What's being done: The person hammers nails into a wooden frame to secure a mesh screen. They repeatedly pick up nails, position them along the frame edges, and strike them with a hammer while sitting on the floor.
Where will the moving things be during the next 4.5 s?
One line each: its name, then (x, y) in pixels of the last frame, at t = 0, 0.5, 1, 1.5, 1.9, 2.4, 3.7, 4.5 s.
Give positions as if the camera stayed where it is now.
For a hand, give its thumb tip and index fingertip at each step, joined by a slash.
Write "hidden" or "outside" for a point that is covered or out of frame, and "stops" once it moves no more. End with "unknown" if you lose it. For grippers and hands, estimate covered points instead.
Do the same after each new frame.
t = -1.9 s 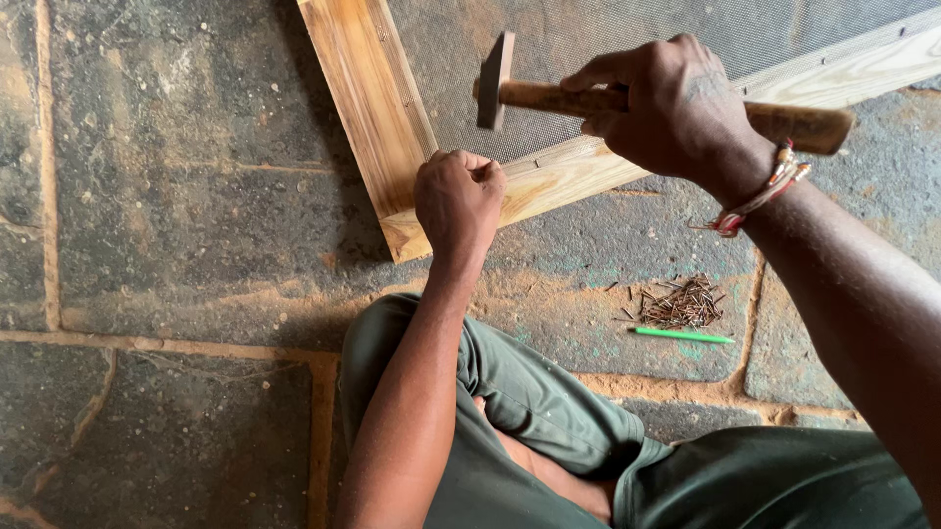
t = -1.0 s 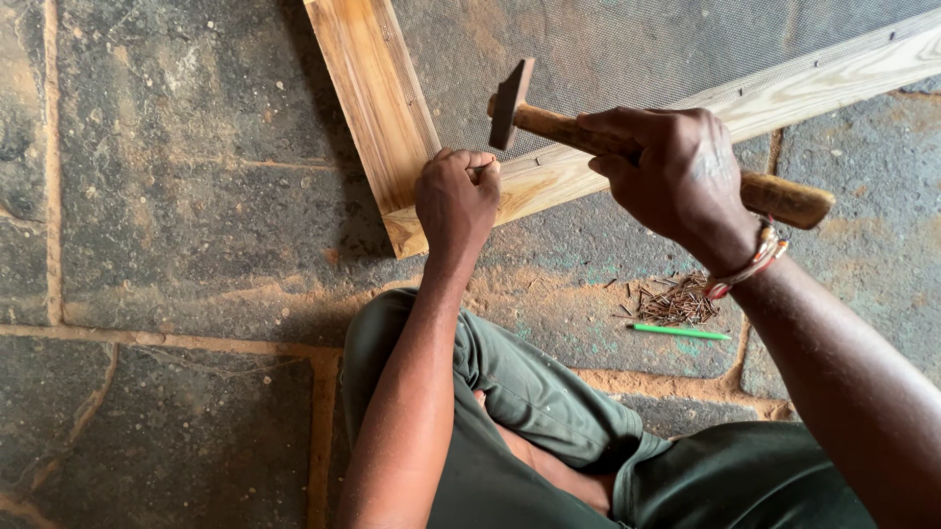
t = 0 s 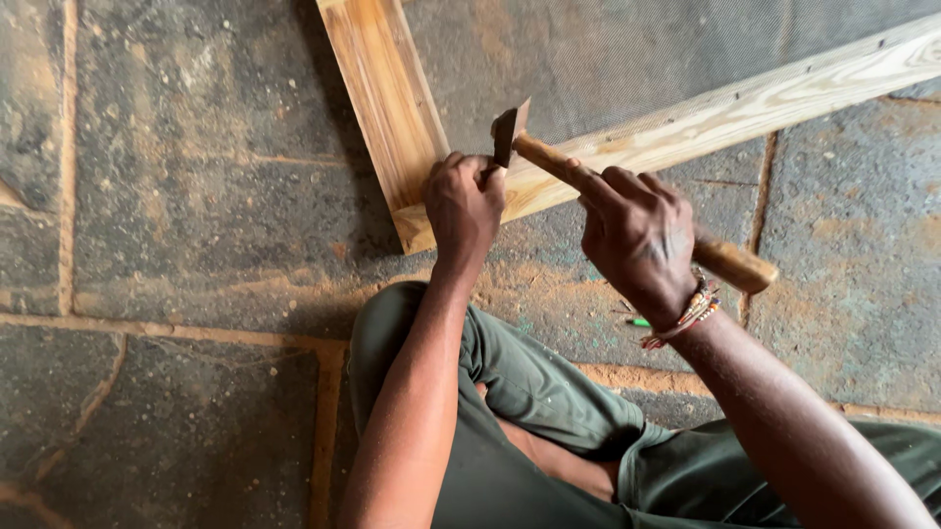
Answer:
wooden-handled hammer: (625, 201) (639, 246) (615, 273) (613, 208) (596, 181) (605, 203) (598, 237) (597, 363)
left hand: (497, 172)/(491, 169) (436, 126)/(418, 117) (422, 98)/(354, 73) (416, 102)/(349, 80) (415, 105)/(347, 84) (410, 102)/(343, 81) (410, 99)/(343, 77) (417, 100)/(353, 80)
right hand: (592, 188)/(574, 165) (615, 233)/(622, 209) (601, 285)/(609, 227) (598, 219)/(606, 162) (582, 188)/(583, 135) (588, 207)/(586, 159) (576, 246)/(564, 197) (591, 367)/(585, 327)

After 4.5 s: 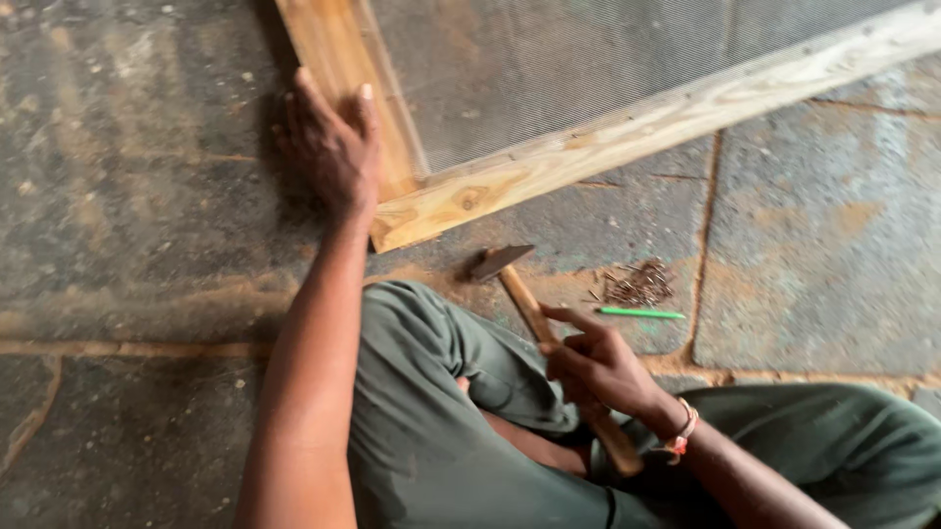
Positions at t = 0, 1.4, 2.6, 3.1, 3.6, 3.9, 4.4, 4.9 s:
wooden-handled hammer: (556, 350) (539, 354) (538, 361) (574, 313) (559, 205) (570, 207) (566, 194) (571, 212)
left hand: (364, 91)/(293, 68) (347, 86)/(282, 50) (449, 154)/(443, 164) (450, 155)/(444, 163) (448, 155)/(441, 156) (448, 159)/(445, 160) (366, 89)/(283, 54) (367, 91)/(285, 59)
right hand: (551, 354)/(543, 316) (624, 257)/(627, 255) (528, 363)/(535, 336) (571, 317)/(564, 281) (538, 207)/(530, 169) (541, 210)/(541, 157) (553, 206)/(554, 153) (542, 204)/(536, 161)

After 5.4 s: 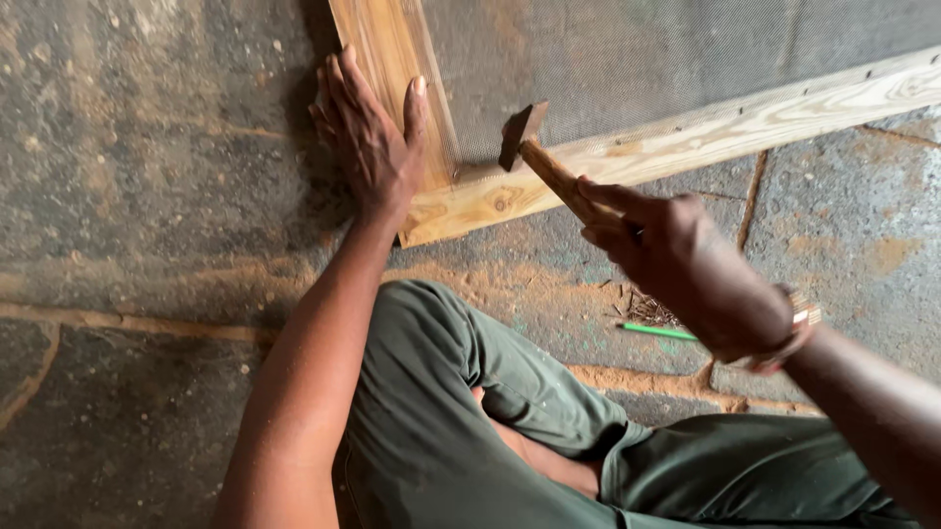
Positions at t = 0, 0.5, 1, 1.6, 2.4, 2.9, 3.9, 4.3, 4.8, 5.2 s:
wooden-handled hammer: (617, 232) (626, 225) (624, 231) (601, 248) (600, 369) (582, 364) (576, 356) stops
wooden frame with mesh screen: (625, 62) (625, 62) (625, 62) (625, 62) (625, 62) (745, 75) (489, 47) (385, 82) (545, 61) (497, 100)
left hand: (417, 89)/(341, 49) (417, 91)/(342, 51) (414, 88)/(339, 51) (417, 86)/(344, 49) (388, 74)/(343, 37) (379, 71)/(345, 71) (243, 63)/(219, 63) (177, 90)/(122, 82) (433, 26)/outside (433, 32)/outside
right hand: (594, 232)/(587, 185) (612, 216)/(604, 167) (607, 245)/(597, 188) (589, 258)/(585, 213) (590, 353)/(590, 314) (577, 347)/(585, 325) (660, 308)/(659, 289) (673, 291)/(667, 280) (639, 307)/(638, 291) (645, 298)/(640, 299)

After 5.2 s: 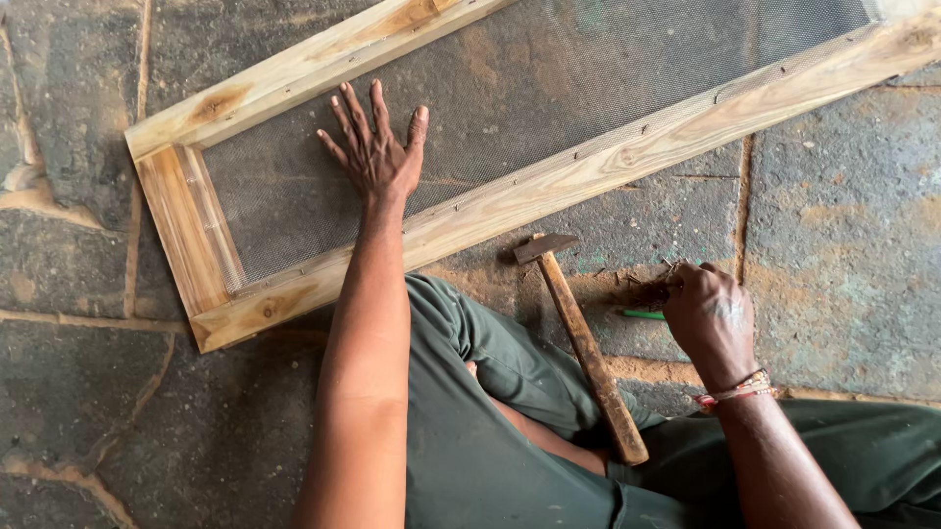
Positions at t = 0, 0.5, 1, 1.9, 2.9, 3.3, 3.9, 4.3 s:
wooden-handled hammer: (585, 347) (585, 347) (585, 347) (585, 347) (641, 226) (624, 217) (620, 185) (622, 227)
small metal nail: hidden hidden (677, 272) (565, 183) (552, 170) (551, 167) (542, 176) (542, 176)
left hand: (425, 116)/(375, 82) (339, 117)/(281, 121) (442, 130)/(402, 112) (577, 181)/(571, 186) (549, 176)/(543, 174) (549, 175)/(543, 178) (487, 172)/(466, 149) (491, 172)/(471, 150)
right hand: (683, 283)/(681, 286) (692, 284)/(687, 288) (683, 280)/(686, 268) (632, 298)/(635, 279) (629, 234)/(634, 186) (614, 223)/(613, 178) (608, 211)/(607, 168) (612, 234)/(603, 195)

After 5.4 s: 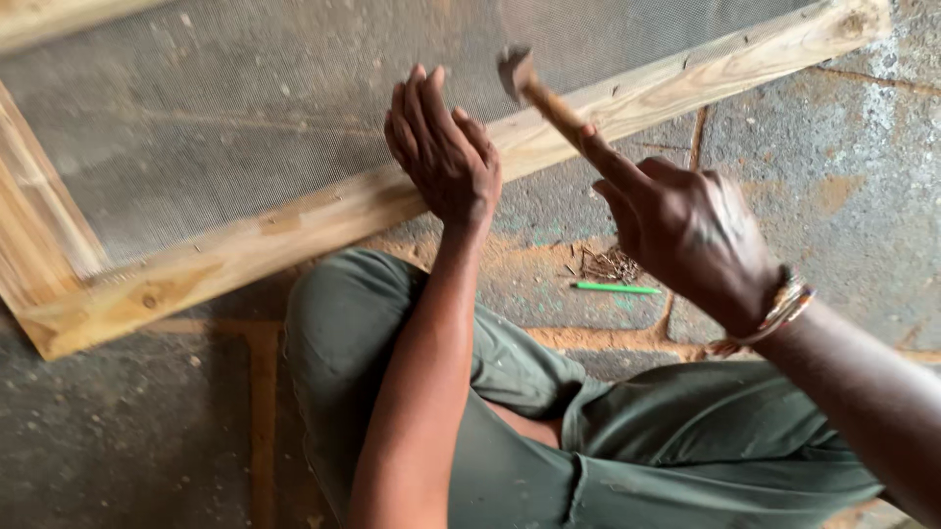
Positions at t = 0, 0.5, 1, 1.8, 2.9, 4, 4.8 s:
wooden-handled hammer: (620, 176) (613, 191) (613, 213) (716, 217) (698, 227) (686, 202) (673, 180)
left hand: (453, 105)/(436, 64) (453, 108)/(433, 68) (457, 106)/(438, 67) (550, 225)/(560, 229) (561, 77)/(553, 80) (563, 81)/(564, 64) (558, 87)/(557, 71)
right hand: (600, 188)/(584, 119) (593, 208)/(598, 158) (598, 226)/(605, 183) (719, 193)/(717, 167) (699, 199)/(696, 180) (661, 207)/(692, 157) (641, 184)/(664, 134)

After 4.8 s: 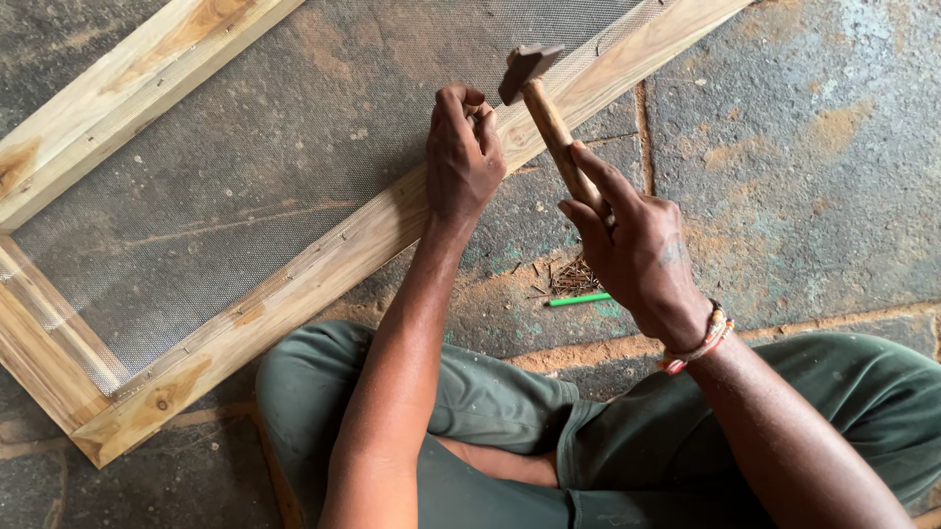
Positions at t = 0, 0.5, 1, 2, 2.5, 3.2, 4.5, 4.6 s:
wooden-handled hammer: (591, 198) (578, 199) (596, 164) (606, 186) (605, 197) (575, 190) (751, 145) (751, 145)
wooden frame with mesh screen: (316, 132) (316, 132) (316, 132) (316, 132) (316, 132) (316, 132) (356, 96) (359, 102)
small bunch of nails: (473, 115) (474, 111) (473, 109) (437, 118) (439, 117) hidden (569, 168) (557, 160)
left hand: (484, 111)/(474, 99) (484, 115)/(470, 94) (482, 119)/(462, 82) (453, 124)/(434, 85) (448, 130)/(431, 82) (445, 136)/(427, 90) (578, 169)/(587, 158) (565, 157)/(583, 139)
right hand: (567, 205)/(577, 147) (563, 196)/(562, 149) (575, 188)/(582, 140) (577, 181)/(553, 128) (581, 192)/(560, 151) (569, 210)/(559, 166) (736, 28)/outside (743, 5)/outside

